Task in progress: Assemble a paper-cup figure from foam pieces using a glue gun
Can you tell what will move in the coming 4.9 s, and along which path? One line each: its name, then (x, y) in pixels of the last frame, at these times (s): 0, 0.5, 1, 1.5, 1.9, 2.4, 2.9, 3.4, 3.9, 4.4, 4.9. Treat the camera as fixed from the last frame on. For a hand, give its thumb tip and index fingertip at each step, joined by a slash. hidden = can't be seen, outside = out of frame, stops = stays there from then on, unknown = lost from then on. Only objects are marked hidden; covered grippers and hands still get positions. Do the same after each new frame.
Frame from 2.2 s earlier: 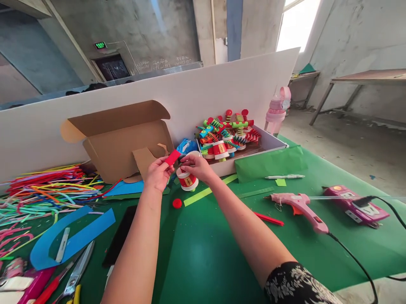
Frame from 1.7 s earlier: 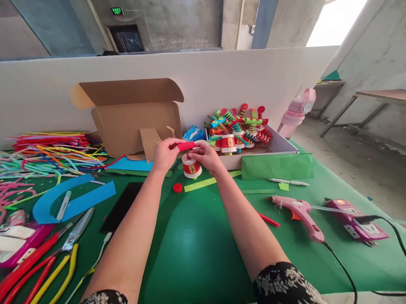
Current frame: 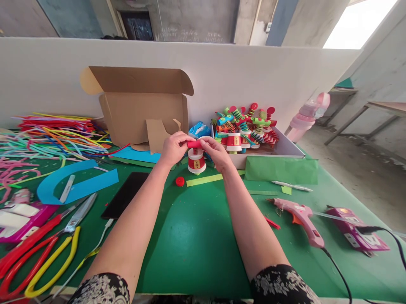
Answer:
left hand: (192, 141)/(196, 143) (192, 142)/(196, 139) (184, 138)/(191, 136) (183, 143)/(186, 142) (189, 144)/(190, 141) (193, 147)/(193, 149) (192, 147)/(194, 148) (192, 147)/(195, 147) (192, 147)/(195, 146) (190, 146)/(191, 140) (197, 149)/(197, 141)

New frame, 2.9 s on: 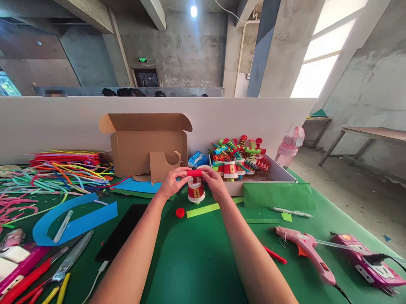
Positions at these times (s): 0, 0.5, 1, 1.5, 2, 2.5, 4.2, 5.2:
left hand: (190, 177)/(193, 177) (190, 177)/(193, 176) (191, 177)/(193, 176) (189, 176)/(190, 170) (195, 179)/(195, 170) (198, 176)/(198, 172) (200, 177)/(199, 174) (167, 161)/(170, 169)
right hand: (199, 172)/(198, 171) (200, 170)/(199, 174) (195, 175)/(194, 176) (196, 175)/(195, 174) (198, 174)/(195, 173) (197, 174)/(194, 174) (198, 173)/(197, 171) (227, 179)/(222, 182)

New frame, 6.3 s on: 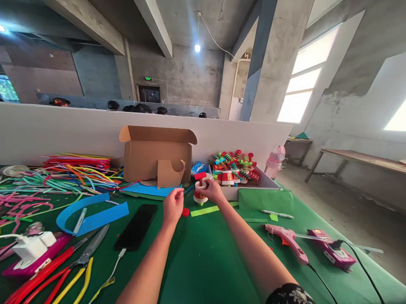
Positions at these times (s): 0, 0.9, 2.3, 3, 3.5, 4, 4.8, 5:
pink hot glue gun: (287, 236) (287, 236) (287, 236) (286, 224) (241, 195) (223, 184) stops
left hand: (183, 191)/(185, 189) (197, 178)/(207, 178) (194, 166)/(191, 167) (206, 179)/(204, 175) stops
right hand: (196, 190)/(200, 185) (196, 192)/(200, 184) (269, 257)/(268, 267) (289, 235)/(291, 238) (243, 201)/(239, 203) (220, 188)/(220, 191) stops

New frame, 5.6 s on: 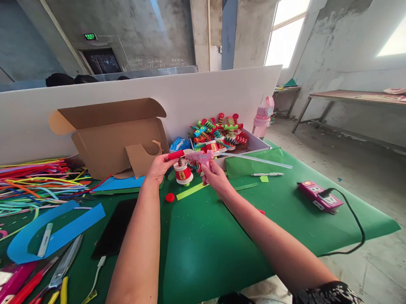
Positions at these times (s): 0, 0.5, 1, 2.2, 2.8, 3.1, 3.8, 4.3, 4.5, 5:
pink hot glue gun: (203, 159) (208, 161) (258, 182) (268, 201) stops
right hand: (199, 163)/(202, 167) (203, 165)/(202, 167) (257, 190)/(265, 198) (263, 195)/(270, 202) unknown

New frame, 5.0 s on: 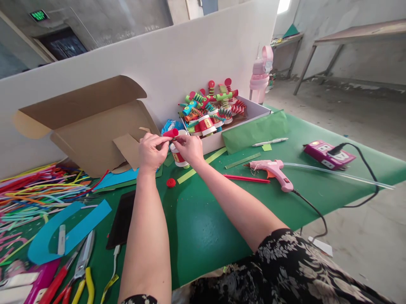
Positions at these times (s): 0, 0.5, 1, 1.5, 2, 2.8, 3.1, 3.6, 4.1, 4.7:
left hand: (168, 141)/(173, 141) (168, 143)/(174, 143) (168, 143)/(173, 144) (168, 143)/(173, 144) (152, 137)/(157, 131) (171, 136)/(172, 131) (170, 146)/(166, 133) (174, 144)/(169, 136) (173, 142)/(167, 134) (172, 141)/(165, 132)

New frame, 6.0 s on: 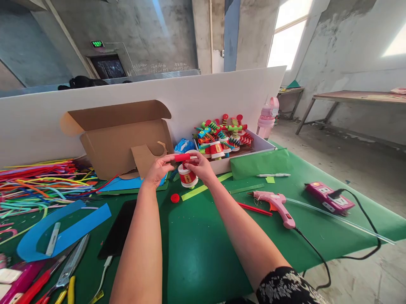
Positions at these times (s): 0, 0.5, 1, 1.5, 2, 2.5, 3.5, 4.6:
left hand: (175, 166)/(181, 158) (173, 167)/(184, 158) (175, 166)/(186, 159) (174, 166)/(185, 159) (175, 166)/(185, 160) (165, 157)/(169, 153) (163, 201)/(171, 192) (195, 258)/(201, 256)
right hand: (184, 165)/(187, 156) (185, 164)/(188, 155) (186, 164)/(190, 154) (185, 164)/(188, 153) (184, 165)/(187, 153) (186, 159)/(188, 151) (230, 218)/(224, 221) (204, 179)/(202, 178)

